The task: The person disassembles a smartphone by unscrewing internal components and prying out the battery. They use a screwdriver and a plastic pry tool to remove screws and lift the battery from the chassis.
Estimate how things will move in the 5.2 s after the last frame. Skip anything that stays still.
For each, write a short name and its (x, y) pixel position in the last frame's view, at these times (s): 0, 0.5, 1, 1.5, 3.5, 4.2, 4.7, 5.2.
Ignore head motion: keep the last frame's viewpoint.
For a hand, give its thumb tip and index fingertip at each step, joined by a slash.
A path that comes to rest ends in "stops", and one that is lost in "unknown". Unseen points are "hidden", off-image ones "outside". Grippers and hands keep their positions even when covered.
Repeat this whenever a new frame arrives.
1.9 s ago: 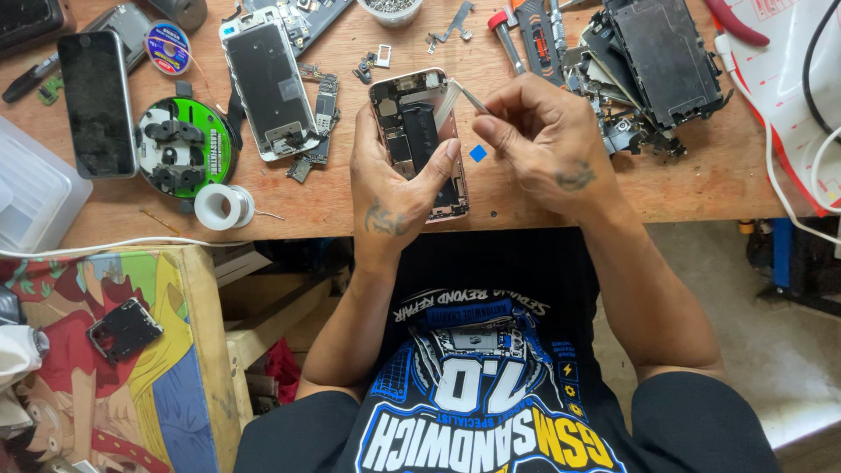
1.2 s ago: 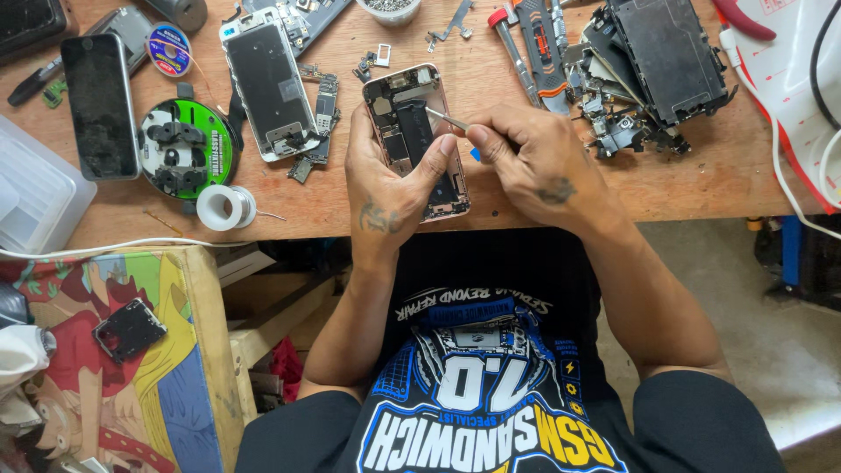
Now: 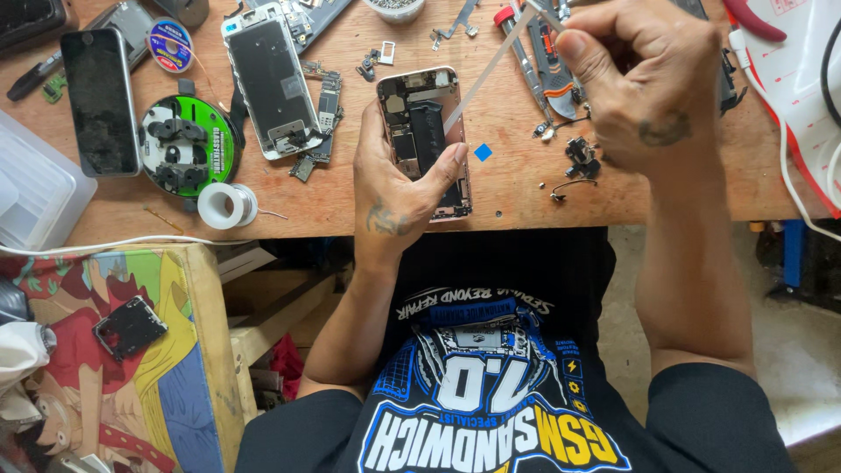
metal tweezers: (559, 24) (534, 68) (513, 107) (495, 141) (548, 9) (565, 48) (577, 76) hidden
white adhesive strip: (488, 71) (498, 61) (492, 62) (445, 134) (482, 66) hidden hidden (488, 100)
left hand: (463, 144)/(427, 102) (468, 145)/(431, 101) (467, 147)/(428, 100) (461, 143)/(417, 100) (468, 146)/(424, 99) (472, 150)/(429, 105) (443, 153)/(432, 87) (434, 147)/(418, 91)
right hand: (567, 37)/(568, 34) outside/(616, 8) outside/(610, 2) (487, 166)/(487, 132) (558, 22)/(554, 22) unknown

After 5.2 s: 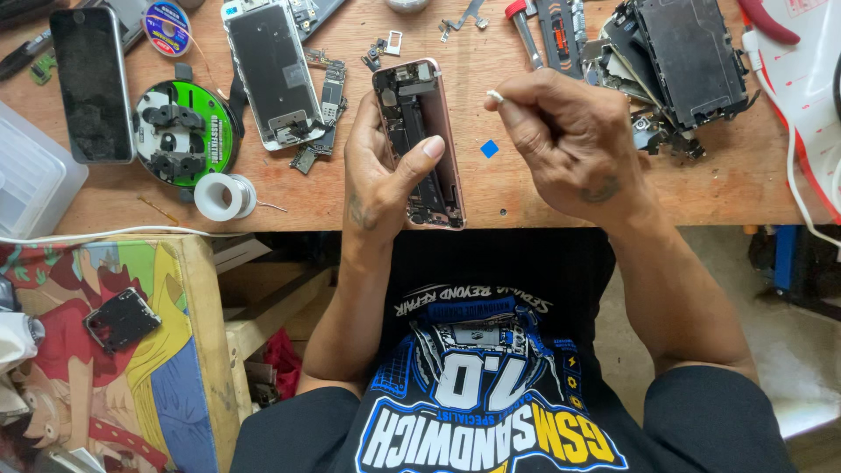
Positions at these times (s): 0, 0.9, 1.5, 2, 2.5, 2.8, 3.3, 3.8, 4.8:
rose-gold phone chassis: (419, 143) (418, 141) (417, 140) (419, 131) (437, 121) (434, 121) (413, 118) (404, 123) (416, 132)
black phone battery: (420, 148) (420, 147) (420, 146) (424, 137) (450, 127) (453, 128) (508, 85) (473, 101) (469, 108)
metal tweezers: hidden hidden hidden (517, 101) (482, 115) (459, 125) (417, 142) stops
white adhesive strip: (494, 96) (521, 96) (525, 105) hidden hidden hidden hidden hidden hidden
left hand: (438, 142)/(422, 84) (442, 139)/(418, 83) (441, 136)/(417, 85) (457, 125)/(417, 89) (403, 98)/(435, 72) (384, 97)/(445, 80) (355, 99)/(438, 77) (346, 109)/(422, 75) (417, 118)/(446, 101)
right hand: (505, 100)/(499, 103) (521, 93)/(517, 94) (529, 101)/(537, 96) (508, 105)/(510, 58) (450, 112)/(463, 85) (465, 101)/(468, 94) (511, 42)/(513, 33) (481, 88)/(494, 37) (476, 103)/(491, 60)

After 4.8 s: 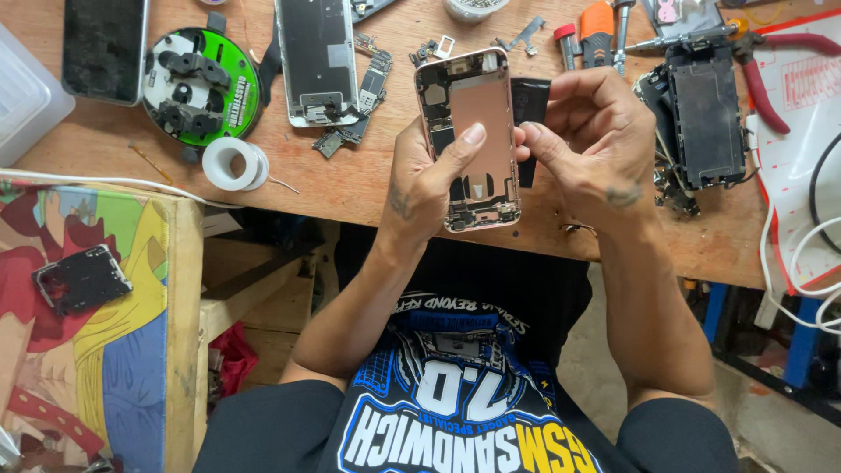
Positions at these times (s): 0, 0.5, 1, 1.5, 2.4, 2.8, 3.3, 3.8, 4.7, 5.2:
rose-gold phone chassis: (468, 139) (448, 133) (451, 127) (458, 131) (458, 141) (468, 138) (429, 107) (403, 113) (477, 162) (477, 145)
black phone battery: (530, 129) (605, 99) (646, 138) stops
red-capped screwdriver: (569, 60) (569, 60) (569, 60) (569, 60) (569, 60) (562, 64) (538, 91) (548, 101) (506, 90) (512, 76)
left hand: (476, 127)/(502, 117) (445, 117)/(474, 90) (435, 128)/(455, 88) (456, 142)/(453, 95) (470, 132)/(437, 43) (473, 124)/(455, 29) (408, 87)/(387, 32) (384, 118)/(299, 71) (452, 169)/(425, 87) (449, 137)/(431, 71)
right hand: (526, 126)/(549, 91) (623, 88)/(642, 59) (651, 122)/(679, 103) (576, 108)/(586, 100) (568, 76)/(589, 77) (557, 59)/(579, 55) (539, 94)/(537, 80) (522, 103)/(523, 97) (474, 93)/(482, 81) (504, 83)/(501, 69)

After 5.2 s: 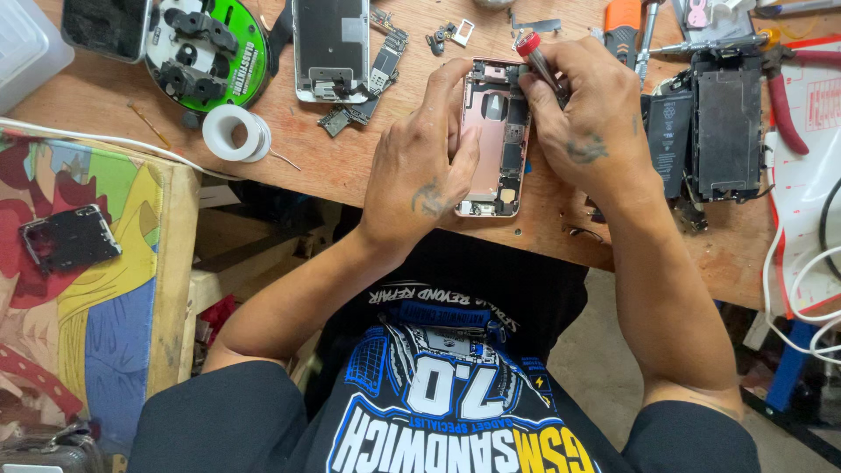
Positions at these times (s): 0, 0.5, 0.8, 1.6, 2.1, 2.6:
red-capped screwdriver: (544, 71) (631, 49) (657, 51) (622, 52) (603, 52) hidden
silver metal screwdriver: (715, 43) hidden hidden (769, 41) (817, 40) (813, 45)
left hand: (471, 128)/(461, 56) (469, 119)/(475, 80) (495, 158)/(468, 96) (604, 113)/(581, 109) (588, 52)/(622, 57) (596, 66)/(608, 56)
right hand: (533, 77)/(531, 63) (639, 23)/(598, 40) (663, 44)/(639, 41) outside outside/(828, 34) outside/(817, 38)

